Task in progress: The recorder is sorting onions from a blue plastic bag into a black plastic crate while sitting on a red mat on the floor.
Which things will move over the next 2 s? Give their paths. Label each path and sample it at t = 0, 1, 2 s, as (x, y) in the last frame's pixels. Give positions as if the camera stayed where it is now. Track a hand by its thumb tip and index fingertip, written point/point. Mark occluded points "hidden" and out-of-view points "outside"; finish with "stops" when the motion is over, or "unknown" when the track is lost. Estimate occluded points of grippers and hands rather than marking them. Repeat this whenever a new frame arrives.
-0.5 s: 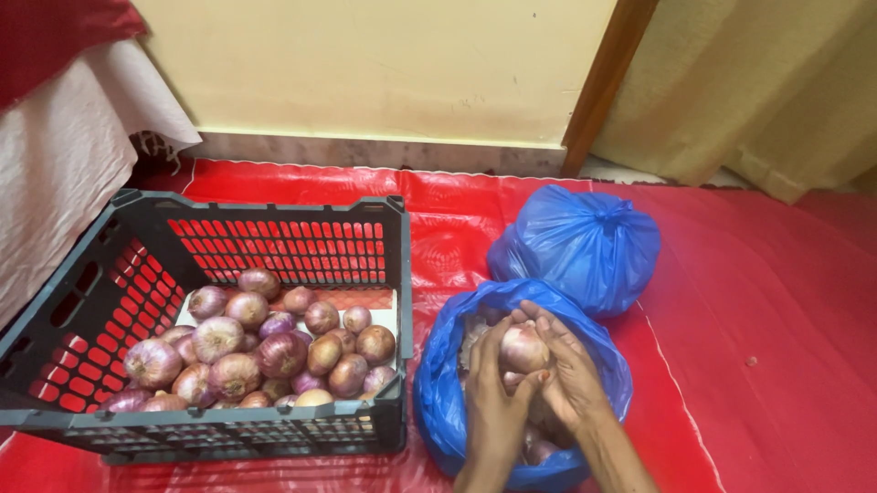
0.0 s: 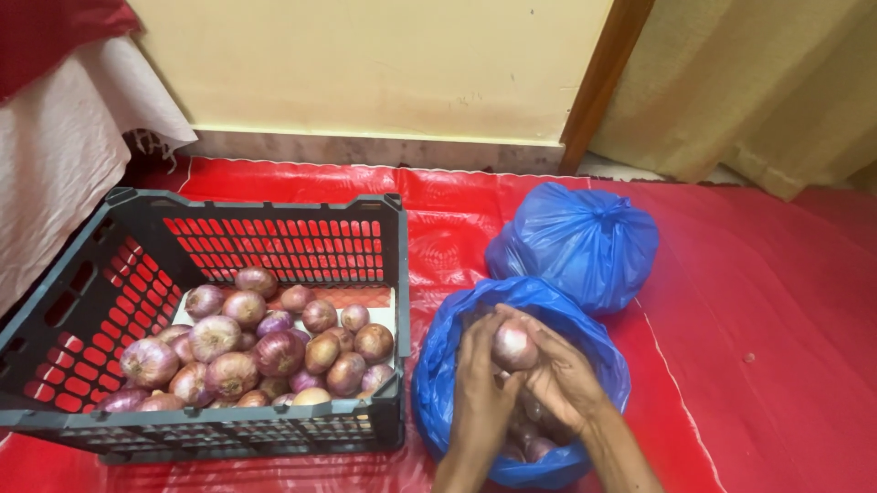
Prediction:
left hand: (523, 375)/(500, 314) (486, 330)/(504, 326) (280, 376)/(286, 340)
right hand: (534, 322)/(501, 310) (525, 336)/(511, 322) (528, 387)/(521, 366)

